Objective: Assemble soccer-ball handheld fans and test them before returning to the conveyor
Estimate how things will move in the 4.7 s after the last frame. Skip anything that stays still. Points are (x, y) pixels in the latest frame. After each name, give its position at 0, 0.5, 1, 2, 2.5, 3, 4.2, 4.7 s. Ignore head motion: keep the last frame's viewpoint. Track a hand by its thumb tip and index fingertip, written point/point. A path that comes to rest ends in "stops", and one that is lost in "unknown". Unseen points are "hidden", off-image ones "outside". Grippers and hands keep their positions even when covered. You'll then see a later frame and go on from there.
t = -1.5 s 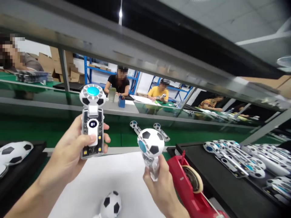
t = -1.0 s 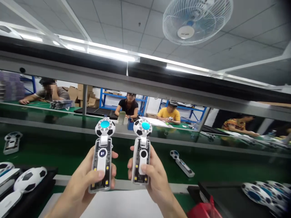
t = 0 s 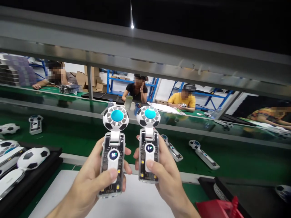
soccer-ball handheld fan: (114, 153) (110, 152) (106, 161) hidden (114, 165) (120, 141) outside outside
soccer-ball handheld fan: (149, 145) (146, 146) (149, 154) (154, 155) (155, 155) (155, 148) outside outside
left hand: (120, 164)/(119, 145) (118, 164)/(120, 146) (113, 148)/(116, 154) (72, 141)/(66, 147) (116, 145)/(112, 145) (123, 135)/(120, 132) unknown
right hand: (147, 156)/(149, 130) (147, 157)/(146, 131) (151, 152)/(145, 147) unknown

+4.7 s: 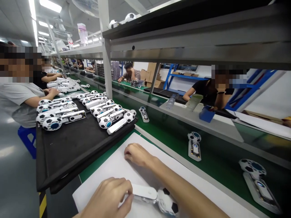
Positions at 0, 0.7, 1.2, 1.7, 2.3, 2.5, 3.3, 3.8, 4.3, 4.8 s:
soccer-ball handheld fan: (152, 196) (152, 196) (152, 196) (152, 196) (152, 196) (152, 196) (170, 210) (169, 212) (168, 216) outside
small black pentagon piece: (129, 155) (132, 151) (133, 152) (140, 153) outside outside outside outside hidden hidden
left hand: (127, 192)/(128, 199) (134, 152)/(130, 161) (132, 155)/(129, 160) (139, 154)/(139, 160) (145, 209)/(156, 212) outside outside/(191, 211) outside/(187, 206) outside/(181, 196) outside/(184, 201)
right hand: (122, 155)/(125, 154) (133, 144)/(133, 144) (132, 144)/(134, 150) (141, 148)/(140, 153) outside/(159, 217) outside outside outside outside/(197, 200) outside/(191, 200)

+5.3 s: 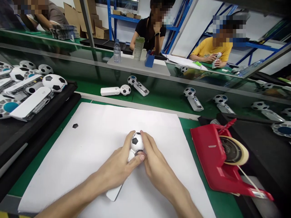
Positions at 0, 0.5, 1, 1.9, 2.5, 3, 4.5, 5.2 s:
soccer-ball handheld fan: (132, 156) (133, 156) (133, 158) (130, 155) (132, 155) (132, 158) (128, 163) (130, 160)
left hand: (144, 150)/(135, 131) (143, 151)/(137, 132) (145, 154)/(138, 133) (139, 144)/(137, 133) (146, 154)/(137, 131) (145, 156)/(137, 131) (145, 156)/(145, 130) (145, 154)/(142, 136)
right hand: (145, 151)/(139, 131) (143, 153)/(138, 131) (144, 153)/(138, 133) (137, 153)/(138, 132) (139, 150)/(136, 130) (140, 153)/(140, 134) (139, 152)/(141, 132) (142, 152)/(141, 134)

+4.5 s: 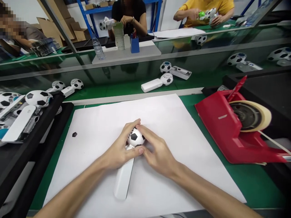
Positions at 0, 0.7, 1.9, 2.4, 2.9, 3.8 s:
soccer-ball handheld fan: (128, 159) (129, 158) (123, 145) (132, 136) (138, 138) (134, 137)
left hand: (144, 148)/(141, 120) (145, 146)/(139, 127) (115, 154)/(125, 133) (140, 149)/(136, 124) (133, 144)/(136, 127) (139, 146)/(135, 122)
right hand: (140, 145)/(135, 124) (143, 143)/(136, 126) (134, 140)/(128, 125) (135, 139)/(127, 123) (136, 139)/(130, 125) (134, 138)/(129, 120)

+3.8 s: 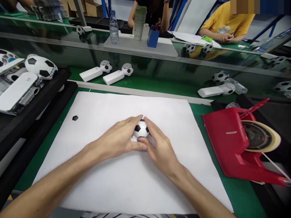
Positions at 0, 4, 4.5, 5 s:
soccer-ball handheld fan: (139, 133) (167, 112) stops
soccer-ball handheld fan: hidden (120, 95) hidden outside
soccer-ball handheld fan: hidden (172, 125) outside (202, 11)
left hand: (149, 145)/(146, 118) (126, 103)/(125, 79) unknown
right hand: (143, 135)/(143, 116) (183, 132)/(174, 119) outside (205, 15)/outside

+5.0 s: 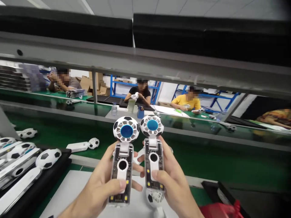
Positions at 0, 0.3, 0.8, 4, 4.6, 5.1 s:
soccer-ball handheld fan: (123, 162) (122, 163) (119, 161) (118, 140) stops
soccer-ball handheld fan: (154, 154) (147, 155) (145, 154) (168, 143) stops
soccer-ball handheld fan: hidden hidden hidden (174, 152) (121, 144) (124, 139)
soccer-ball handheld fan: hidden hidden hidden (194, 118) (159, 145) (152, 139)
left hand: (128, 176)/(127, 146) (127, 167)/(125, 147) (127, 164)/(123, 145) (181, 150)/(180, 152) (120, 146)/(127, 138) (129, 150)/(122, 137)
right hand: (153, 167)/(157, 136) (145, 164)/(147, 140) (143, 163)/(147, 140) (193, 111)/(188, 112) (162, 150)/(153, 136) (149, 150)/(156, 134)

